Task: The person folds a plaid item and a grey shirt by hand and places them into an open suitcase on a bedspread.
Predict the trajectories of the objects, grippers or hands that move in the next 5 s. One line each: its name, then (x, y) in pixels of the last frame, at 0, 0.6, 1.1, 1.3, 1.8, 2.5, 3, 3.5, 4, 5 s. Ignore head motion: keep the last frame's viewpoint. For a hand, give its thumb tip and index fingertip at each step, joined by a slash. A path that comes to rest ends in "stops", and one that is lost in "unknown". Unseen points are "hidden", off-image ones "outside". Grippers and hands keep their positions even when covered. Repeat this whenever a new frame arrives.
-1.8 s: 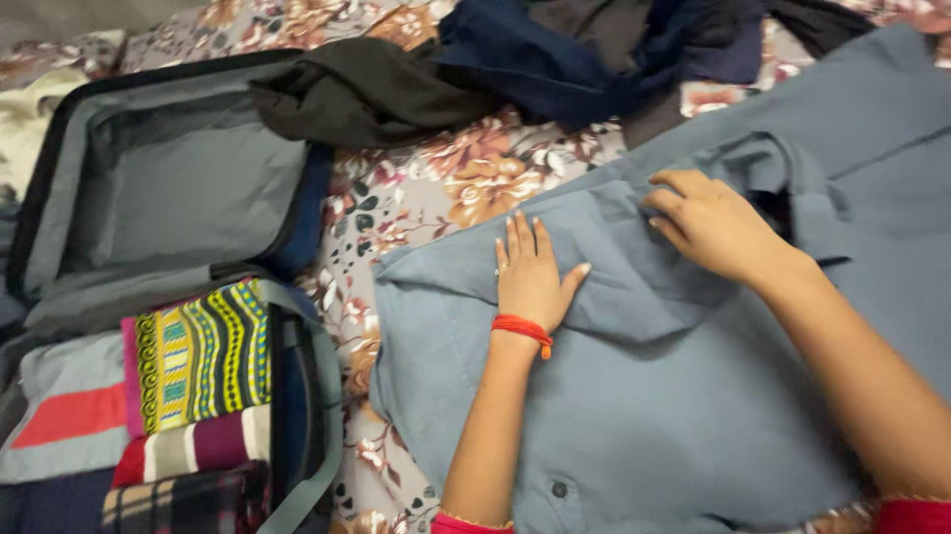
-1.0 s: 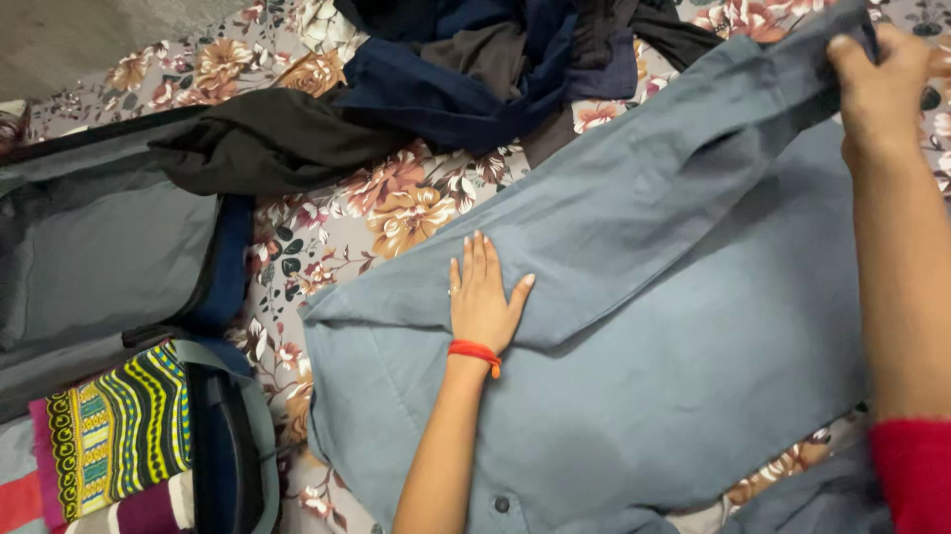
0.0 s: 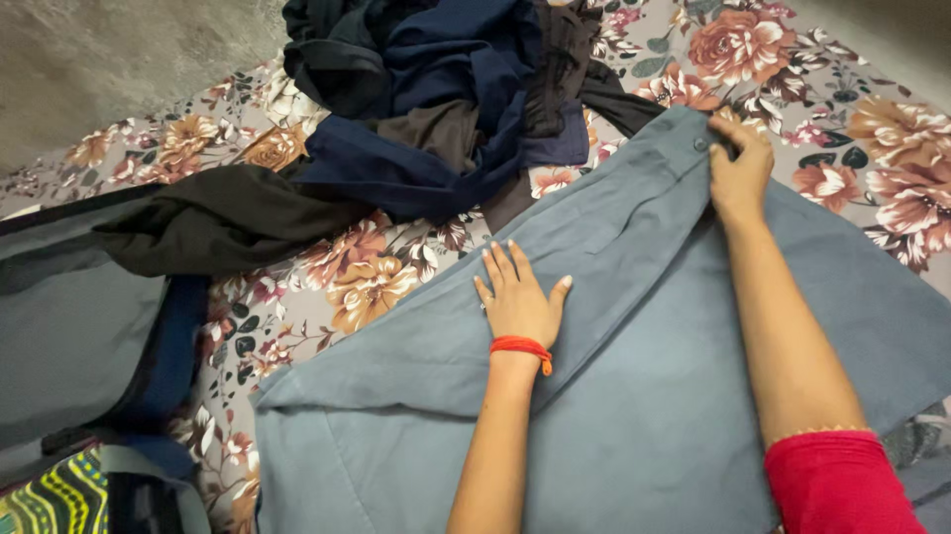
grey long-sleeved shirt: (609, 363) (596, 350) (595, 350) (590, 349) (590, 343) (593, 342) (616, 350) (584, 365) (569, 364) (530, 375)
left hand: (568, 280)/(506, 244) (524, 257)/(479, 234) (504, 265)/(483, 257) (520, 272)/(473, 249) (595, 275)/(536, 234) (598, 273)/(538, 233) (595, 271)/(534, 238) (476, 337)/(421, 307) (450, 336)/(394, 309) (370, 340)/(364, 334)
right hand: (716, 147)/(716, 122) (709, 134)/(716, 97) (705, 138)/(692, 113) (693, 145)/(690, 115) (605, 182)/(610, 141) (619, 166)/(631, 130) (615, 176)/(636, 133) (497, 318)/(483, 280) (483, 284)/(481, 249) (460, 261)/(460, 257)

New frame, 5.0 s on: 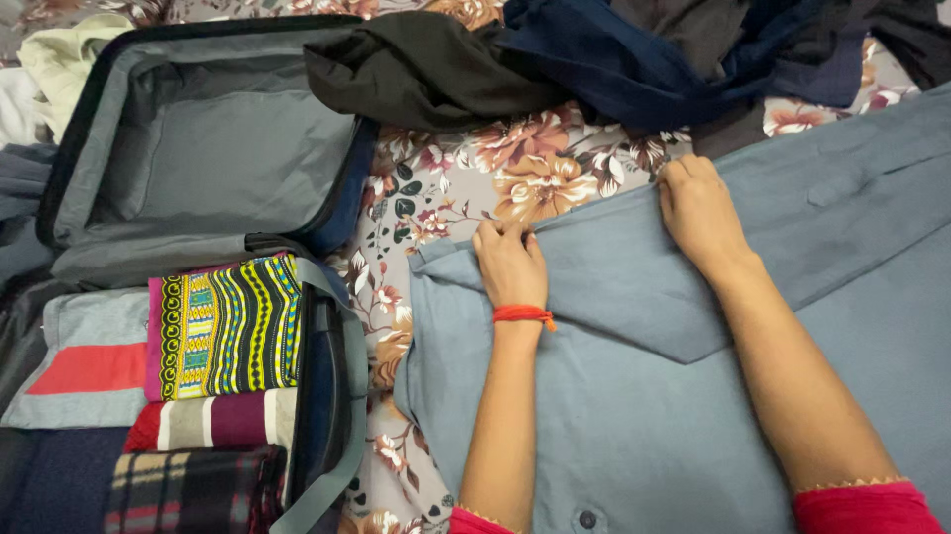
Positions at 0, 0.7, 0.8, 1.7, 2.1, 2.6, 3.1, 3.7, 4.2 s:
grey long-sleeved shirt: (706, 334) (727, 336) (726, 334) (739, 340) (756, 375) (762, 408) (815, 460) (823, 468) (776, 437)
left hand: (532, 240)/(528, 231) (630, 264)/(597, 217) (629, 265)/(584, 219) (594, 277)/(569, 240) (511, 292)/(461, 263) (539, 374)/(495, 331) outside/(556, 485) outside outside
right hand: (663, 184)/(664, 180) (626, 243)/(632, 185) (637, 236)/(663, 173) (633, 243)/(651, 193) (565, 311)/(566, 266) (595, 392)/(596, 332) outside/(752, 487) outside outside

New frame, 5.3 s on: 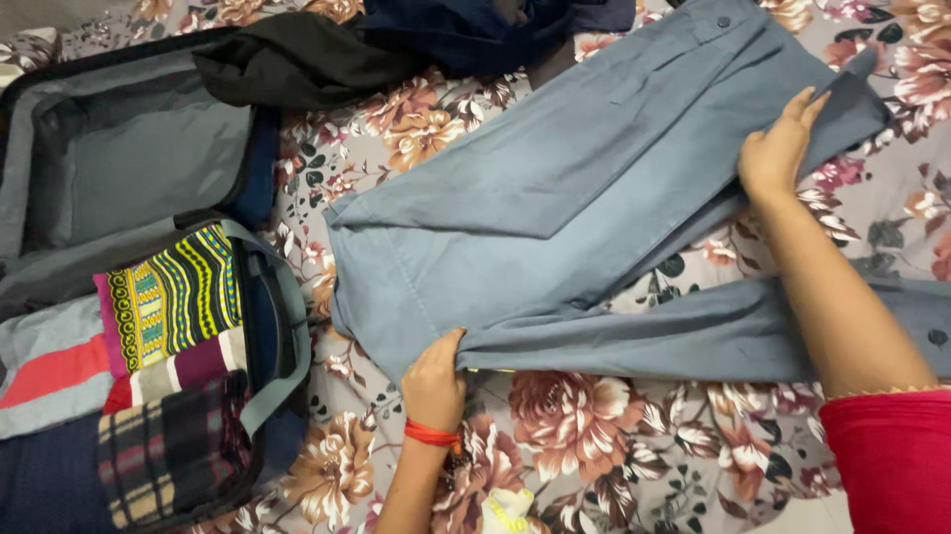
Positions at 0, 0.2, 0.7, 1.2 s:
grey long-sleeved shirt: (580, 208) (577, 203) (564, 204) (550, 212)
left hand: (448, 367)/(458, 328) (441, 347)/(448, 317) (449, 338)/(443, 317) (446, 337)/(438, 320)
right hand: (766, 136)/(814, 94) (738, 141)/(787, 100) (620, 291)/(616, 255) (670, 327)/(645, 289)

